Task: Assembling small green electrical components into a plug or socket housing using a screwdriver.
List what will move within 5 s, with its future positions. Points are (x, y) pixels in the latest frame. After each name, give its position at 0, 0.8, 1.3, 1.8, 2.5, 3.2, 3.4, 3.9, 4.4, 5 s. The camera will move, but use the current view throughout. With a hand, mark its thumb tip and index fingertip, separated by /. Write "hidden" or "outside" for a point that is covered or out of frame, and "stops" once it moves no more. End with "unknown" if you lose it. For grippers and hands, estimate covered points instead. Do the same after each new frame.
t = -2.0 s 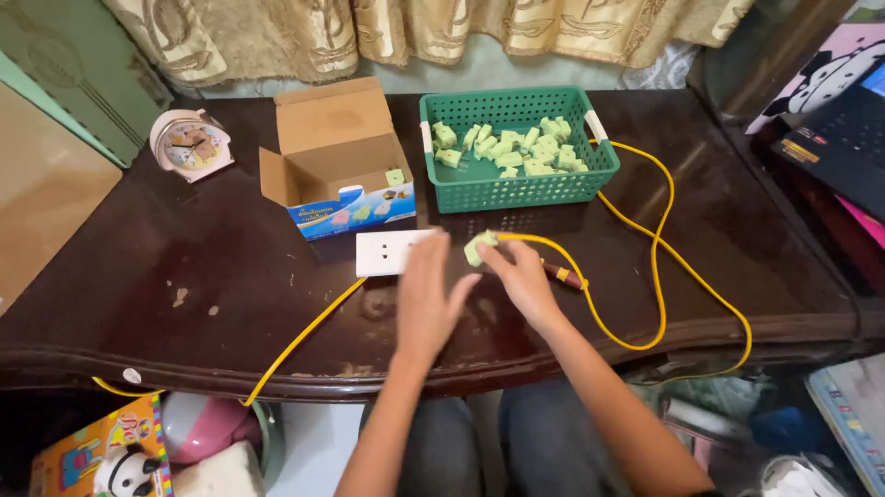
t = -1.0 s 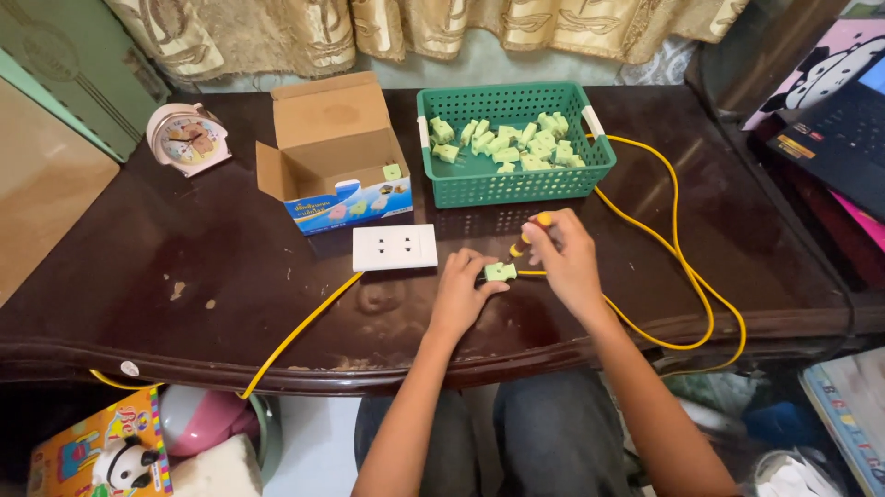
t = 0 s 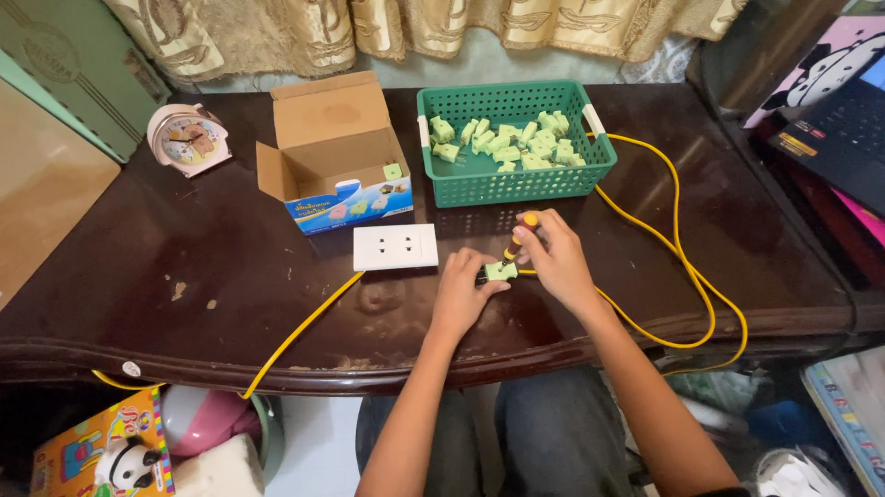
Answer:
red and yellow screwdriver: (517, 242) (503, 245) stops
right hand: (519, 228)/(518, 223) (504, 232)/(501, 227) (504, 233)/(515, 220) (512, 223)/(493, 213) (505, 224)/(486, 221) (504, 205)/(490, 235) (500, 217)/(506, 219) (504, 214)/(481, 217) (503, 221)/(501, 218) (499, 227)/(496, 225)

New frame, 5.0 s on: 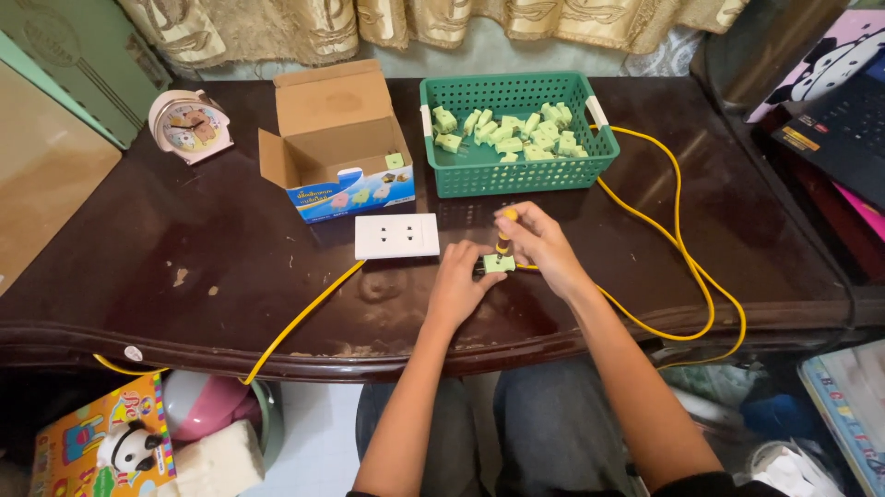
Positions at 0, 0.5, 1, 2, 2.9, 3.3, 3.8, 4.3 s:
red and yellow screwdriver: (505, 233) (512, 235) (509, 234) (519, 226) (510, 231) (515, 229) (526, 230) (524, 231)
left hand: (502, 279)/(493, 254) (502, 279)/(491, 254) (499, 276)/(490, 250) (499, 279)/(486, 238) (496, 277)/(481, 232) (496, 275)/(479, 232) (508, 294)/(487, 235) (520, 286)/(495, 258)
right hand: (501, 219)/(498, 217) (504, 214)/(514, 214) (521, 205)/(514, 198) (520, 207)/(522, 198) (524, 215)/(516, 189) (519, 208)/(519, 201) (539, 202)/(537, 198) (539, 208)/(537, 204)

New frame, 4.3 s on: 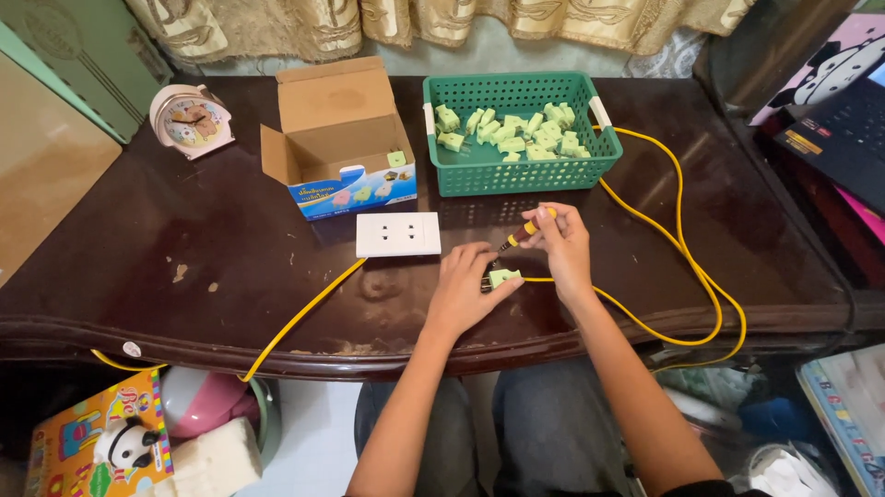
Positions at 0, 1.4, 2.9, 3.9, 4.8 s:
light green plug housing: (505, 277) (494, 283) (488, 272) stops
red and yellow screwdriver: (527, 231) (557, 239) stops
left hand: (522, 285)/(497, 257) (502, 290)/(494, 275) (500, 296)/(489, 257) (468, 264)/(469, 260) (451, 271)/(451, 273)
right hand: (541, 208)/(540, 204) (521, 289)/(524, 284) (515, 277)/(517, 279) (517, 266)/(516, 267) (548, 245)/(558, 236)

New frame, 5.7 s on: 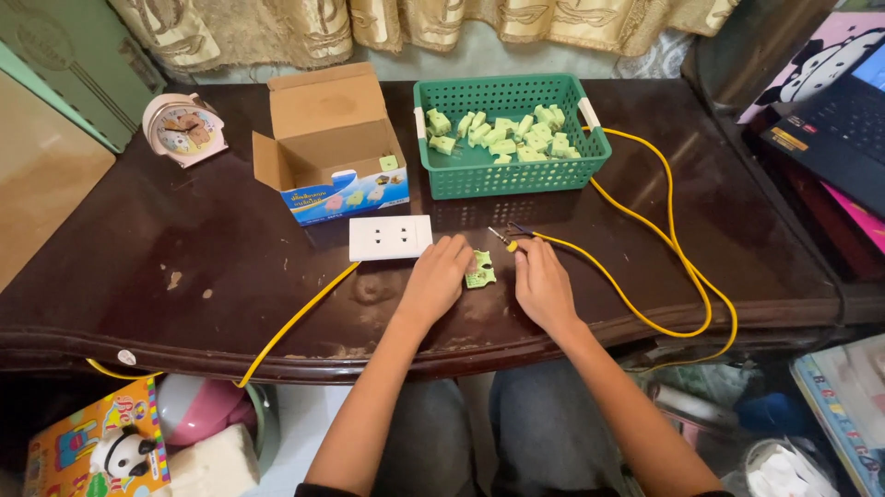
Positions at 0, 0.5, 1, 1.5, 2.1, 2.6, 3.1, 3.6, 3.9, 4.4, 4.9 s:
red and yellow screwdriver: (513, 247) (500, 260) (497, 263) (496, 261) (499, 268) (496, 264) (495, 266) (497, 269) (494, 262) (495, 269) (495, 271)
left hand: (464, 266)/(463, 268) (456, 248)/(460, 248) (460, 251)/(459, 237) (464, 256)/(462, 243) (469, 262)/(467, 250) (466, 259)/(466, 247) (468, 260)/(466, 247) (464, 260)/(463, 250) (466, 261)/(464, 251) stops
right hand: (518, 254)/(517, 248) (489, 268)/(505, 256) (487, 271)/(500, 259) (488, 269)/(495, 256) (485, 276)/(504, 248) (486, 270)/(495, 258) (484, 273)/(493, 248) (488, 273)/(504, 265) (490, 265)/(496, 259) (483, 278)/(493, 249) (487, 274)/(505, 267)

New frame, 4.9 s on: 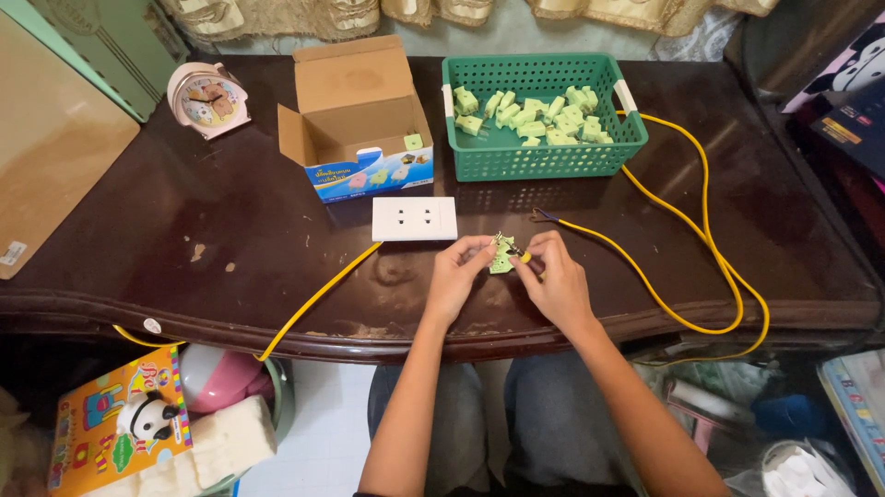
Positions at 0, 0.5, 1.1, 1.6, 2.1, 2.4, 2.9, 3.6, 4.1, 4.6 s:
right hand: (513, 261)/(532, 254) (515, 252)/(520, 243) (512, 262)/(530, 251) (514, 252)/(519, 244) (512, 261)/(531, 252) (511, 257)/(523, 247) (508, 264)/(526, 235) (514, 257)/(519, 252) (510, 266)/(527, 253) (514, 260)/(521, 259)

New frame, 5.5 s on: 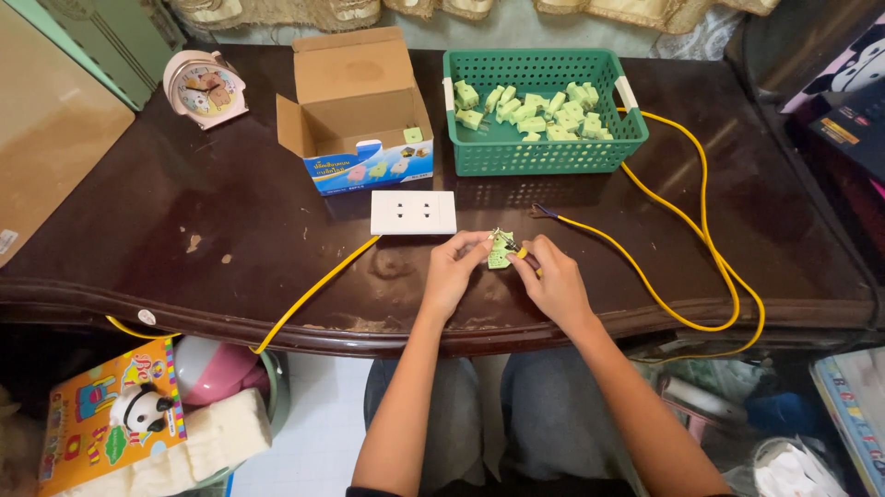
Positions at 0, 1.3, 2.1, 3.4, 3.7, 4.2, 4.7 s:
small metal plug pin: (494, 233) (493, 237) (481, 247) (471, 249) (473, 250) (472, 241) (488, 231)
left hand: (491, 245)/(492, 234) (489, 247)/(491, 236) (481, 248)/(483, 237) (468, 252)/(462, 250) (465, 255)/(457, 256) (460, 250)/(458, 253) (482, 242)/(485, 230)

